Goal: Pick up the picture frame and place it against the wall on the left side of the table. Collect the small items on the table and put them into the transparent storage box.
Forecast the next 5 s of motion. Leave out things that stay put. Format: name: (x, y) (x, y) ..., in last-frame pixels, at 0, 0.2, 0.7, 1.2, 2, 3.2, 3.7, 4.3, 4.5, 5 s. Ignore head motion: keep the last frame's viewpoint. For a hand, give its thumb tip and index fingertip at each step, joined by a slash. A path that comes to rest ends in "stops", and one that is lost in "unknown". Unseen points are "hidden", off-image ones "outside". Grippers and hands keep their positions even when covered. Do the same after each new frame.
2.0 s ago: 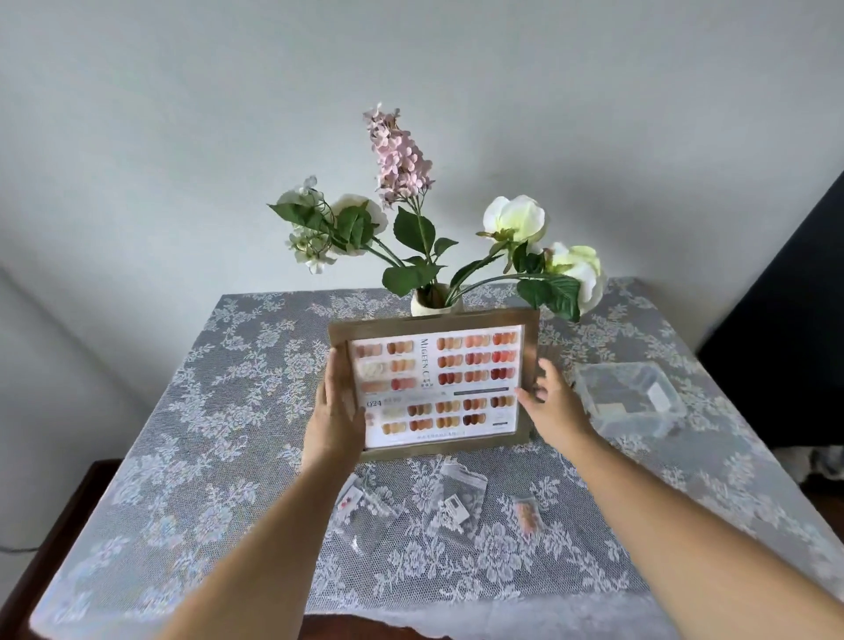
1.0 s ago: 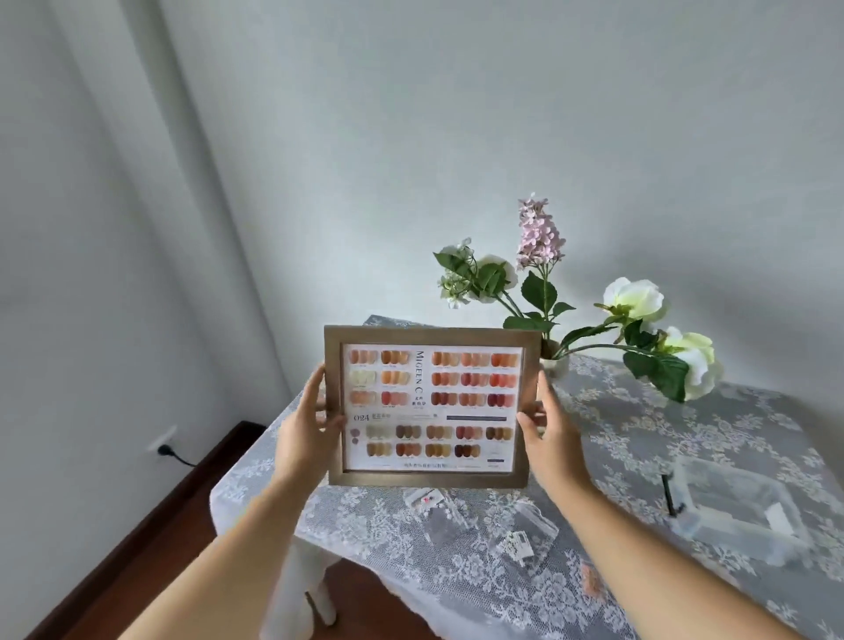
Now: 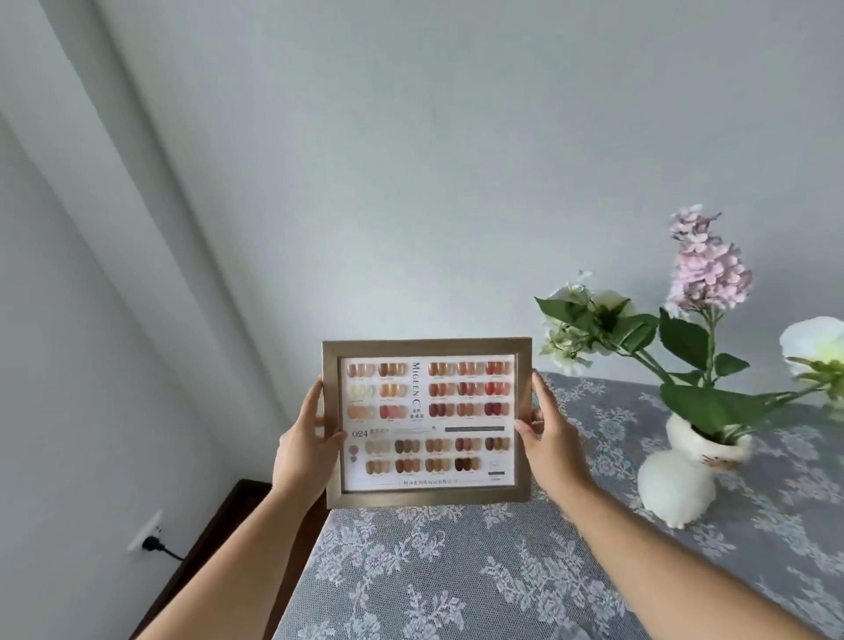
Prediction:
gold picture frame with nail colour chart: (427, 422) (431, 412) (450, 338) (462, 352) (457, 359) stops
clear zip bag with red and white pieces: outside outside outside outside outside outside outside (708, 625) (795, 605) outside
left hand: (340, 430)/(320, 376) (353, 417)/(333, 369) (386, 342)/(377, 304) (401, 358)/(391, 320) (398, 355)/(383, 324) outside/(616, 620) outside (677, 590)/(679, 589) (747, 569)/(753, 569) outside
right hand: (514, 425)/(535, 370) (510, 415)/(528, 365) (515, 349)/(534, 311) (525, 361)/(540, 324) (521, 381)/(542, 348) outside outside outside outside outside

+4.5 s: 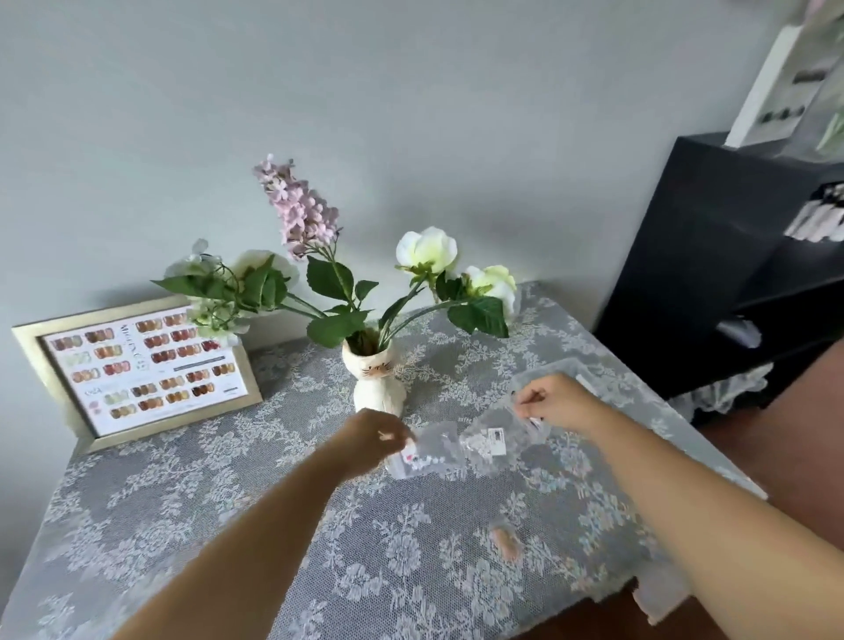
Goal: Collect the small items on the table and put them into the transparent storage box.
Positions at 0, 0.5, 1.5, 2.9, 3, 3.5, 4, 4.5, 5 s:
clear zip bag with red and white pieces: (426, 450) (508, 412) (560, 391) hidden hidden hidden hidden hidden hidden
clear zip bag with white label: (497, 437) (583, 367) hidden hidden hidden hidden hidden hidden hidden
tiny bag of pink nail tips: (505, 541) (505, 541) (505, 541) (504, 538) (504, 538) (503, 536) (527, 408) (547, 390) hidden
left hand: (403, 441)/(410, 438) (479, 414)/(488, 409) (542, 369)/(541, 370) (510, 537)/(504, 505) (515, 541)/(509, 502) (514, 536)/(508, 528) (535, 406)/(534, 404) (558, 398)/(555, 389) (493, 405)/(483, 387)
right hand: (518, 415)/(516, 408) (602, 348)/(598, 346) (593, 406)/(568, 350) (561, 428)/(517, 364) (561, 429)/(518, 365) (561, 430)/(519, 365) (592, 415)/(553, 353) (592, 416)/(557, 355) (524, 406)/(507, 367)

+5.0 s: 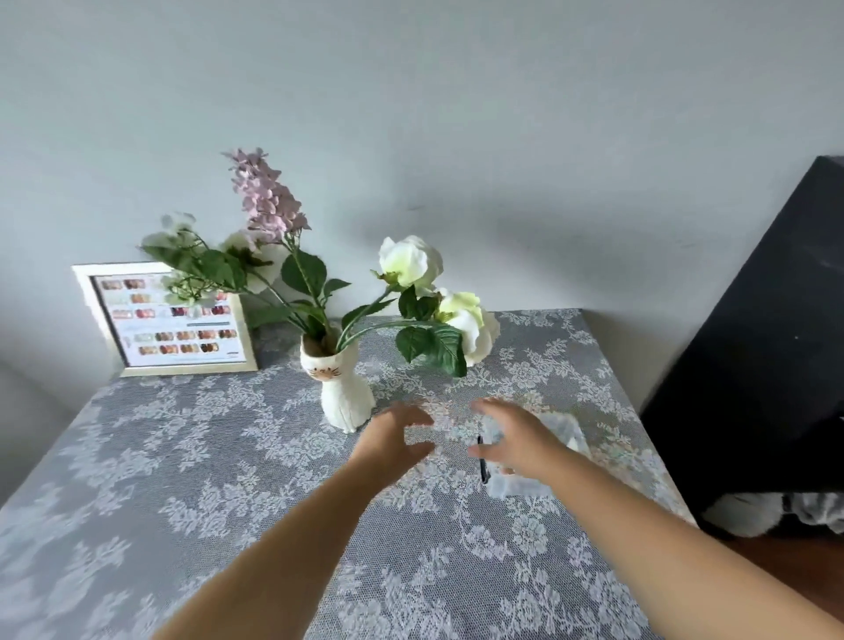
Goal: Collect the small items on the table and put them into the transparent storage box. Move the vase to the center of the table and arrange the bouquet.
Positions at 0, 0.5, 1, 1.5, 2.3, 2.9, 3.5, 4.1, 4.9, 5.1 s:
white cat-shaped vase: (339, 387) (339, 387) (341, 388) (347, 374) (354, 314) (353, 312) (316, 301) stops
bouquet of pink and white artificial flowers: (319, 274) (319, 274) (321, 273) (329, 262) (335, 217) (339, 219) (307, 207) (327, 209) (307, 208) (301, 212)
left hand: (434, 442)/(433, 419) (309, 444)/(301, 409) (333, 416)/(322, 373) (342, 398)/(330, 367) (349, 334)/(339, 305) (355, 335)/(344, 306) (290, 283)/(285, 262) (248, 220)/(217, 190) (255, 209)/(240, 194) (267, 222)/(256, 206)
right hand: (466, 454)/(470, 404) (343, 431)/(361, 386) (337, 422)/(359, 379) (346, 401)/(363, 365) (354, 337)/(368, 310) (352, 333)/(373, 304) (341, 281)/(345, 267) (420, 255)/(452, 224) (381, 243)/(395, 205) (363, 252)/(366, 211)

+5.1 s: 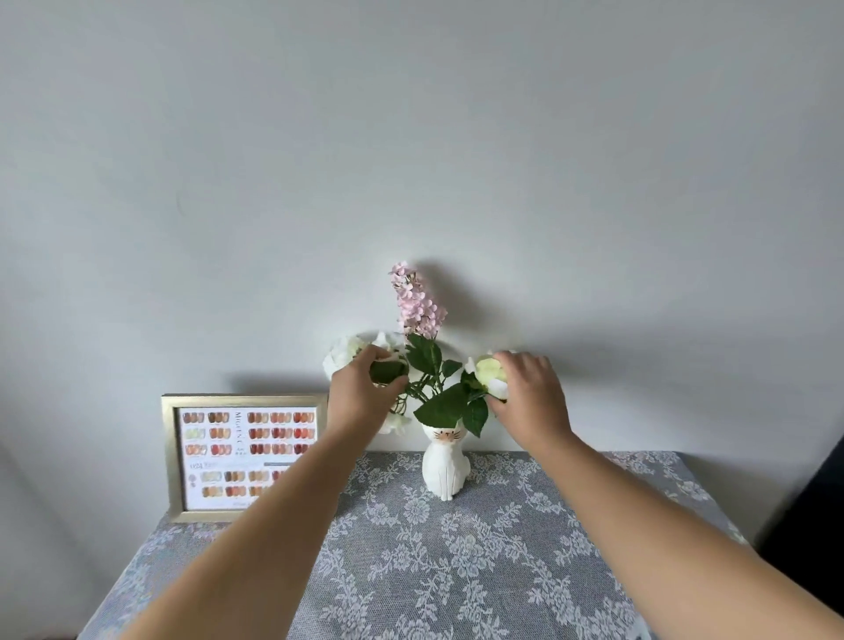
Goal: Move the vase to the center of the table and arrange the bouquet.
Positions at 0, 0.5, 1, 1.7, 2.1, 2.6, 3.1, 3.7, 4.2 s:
left hand: (405, 377)/(393, 359) (408, 403)/(396, 388) (403, 397)/(391, 387) (421, 409)/(418, 393) (448, 405)/(444, 393) (433, 415)/(422, 384) (435, 410)/(427, 380) (381, 358)/(363, 337) (368, 370)/(340, 356)
right hand: (490, 404)/(497, 363) (482, 428)/(467, 397) (444, 422)/(440, 419) (440, 351)/(441, 354) (452, 366)/(442, 361) (451, 382)/(441, 378) (480, 395)/(478, 368) (462, 378)/(452, 363) (448, 387)/(441, 376)

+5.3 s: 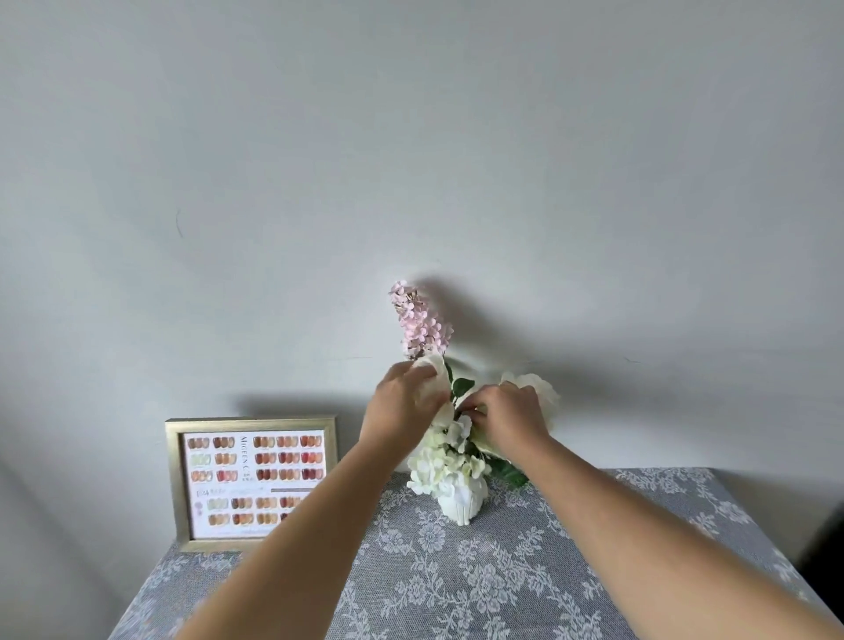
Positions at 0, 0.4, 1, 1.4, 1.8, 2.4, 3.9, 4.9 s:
left hand: (447, 391)/(435, 370) (455, 410)/(453, 398) (478, 434)/(439, 385) (470, 433)/(444, 384) (469, 434)/(443, 382) (467, 444)/(444, 380) (461, 443)/(406, 381) (454, 377)/(438, 366)
right hand: (461, 409)/(454, 405) (467, 413)/(455, 409) (509, 387)/(527, 378) (505, 389)/(519, 370) (481, 353)/(494, 331) (474, 415)/(470, 396) (476, 457)/(498, 381) (463, 429)/(475, 369)

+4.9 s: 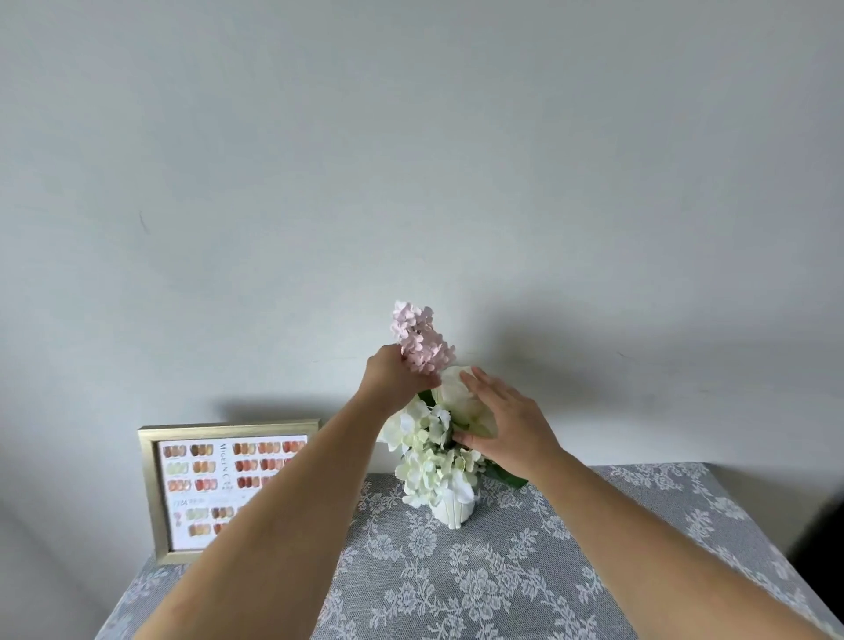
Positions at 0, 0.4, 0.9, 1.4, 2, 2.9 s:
left hand: (441, 379)/(424, 367) (432, 375)/(416, 382) (422, 382)/(399, 351) (450, 437)/(407, 384) (447, 466)/(381, 400) (443, 450)/(395, 384)
right hand: (450, 434)/(463, 369) (447, 433)/(459, 370) (453, 429)/(465, 363) (461, 418)/(463, 371) (479, 449)/(500, 389) (462, 393)/(485, 358)

